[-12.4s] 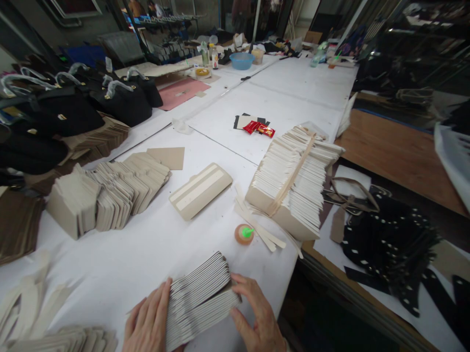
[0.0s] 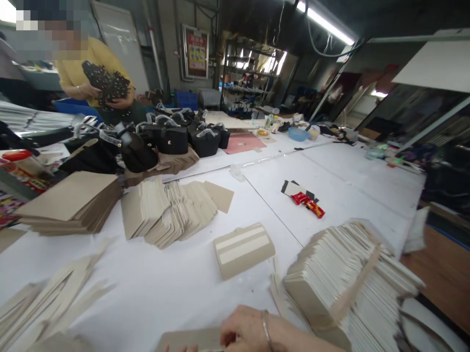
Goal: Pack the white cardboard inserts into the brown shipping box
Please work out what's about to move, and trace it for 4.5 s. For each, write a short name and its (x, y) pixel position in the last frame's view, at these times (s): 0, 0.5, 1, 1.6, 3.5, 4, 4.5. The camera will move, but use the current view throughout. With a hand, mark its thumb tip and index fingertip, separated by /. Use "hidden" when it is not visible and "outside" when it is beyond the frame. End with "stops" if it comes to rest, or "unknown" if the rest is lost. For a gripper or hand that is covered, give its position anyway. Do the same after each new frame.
stack of beige cardboard inserts with white strips: (195, 341) outside outside outside outside (193, 332) outside
right hand: outside/(221, 349) (249, 253)/(239, 226) (236, 259)/(231, 225) outside/(211, 341) unknown

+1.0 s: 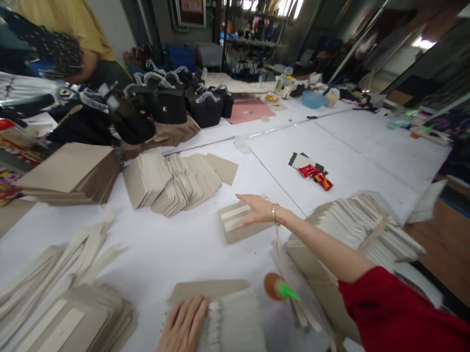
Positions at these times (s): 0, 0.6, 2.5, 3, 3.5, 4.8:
stack of beige cardboard inserts with white strips: (219, 315) (212, 327) (196, 308) (201, 288) (185, 314) (185, 314)
stack of beige cardboard inserts with white strips: (245, 220) (245, 220) (245, 220) (245, 220) (245, 220) (269, 220)
left hand: (194, 340)/(208, 306) outside/(207, 304) (180, 327)/(185, 278) (174, 315)/(183, 274) (217, 226)/(208, 212) (269, 237)/(252, 209)
right hand: (241, 230)/(236, 199) outside/(218, 296) unknown

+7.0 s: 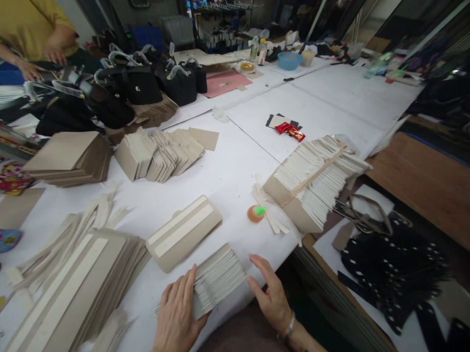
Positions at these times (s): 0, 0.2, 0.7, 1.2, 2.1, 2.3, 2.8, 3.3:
right hand: (252, 277)/(249, 257) (251, 289)/(246, 269) (251, 290)/(245, 273) (250, 291)/(245, 272) (251, 288)/(246, 277) (252, 288)/(247, 277) (250, 285)/(243, 264) (250, 287)/(244, 265)

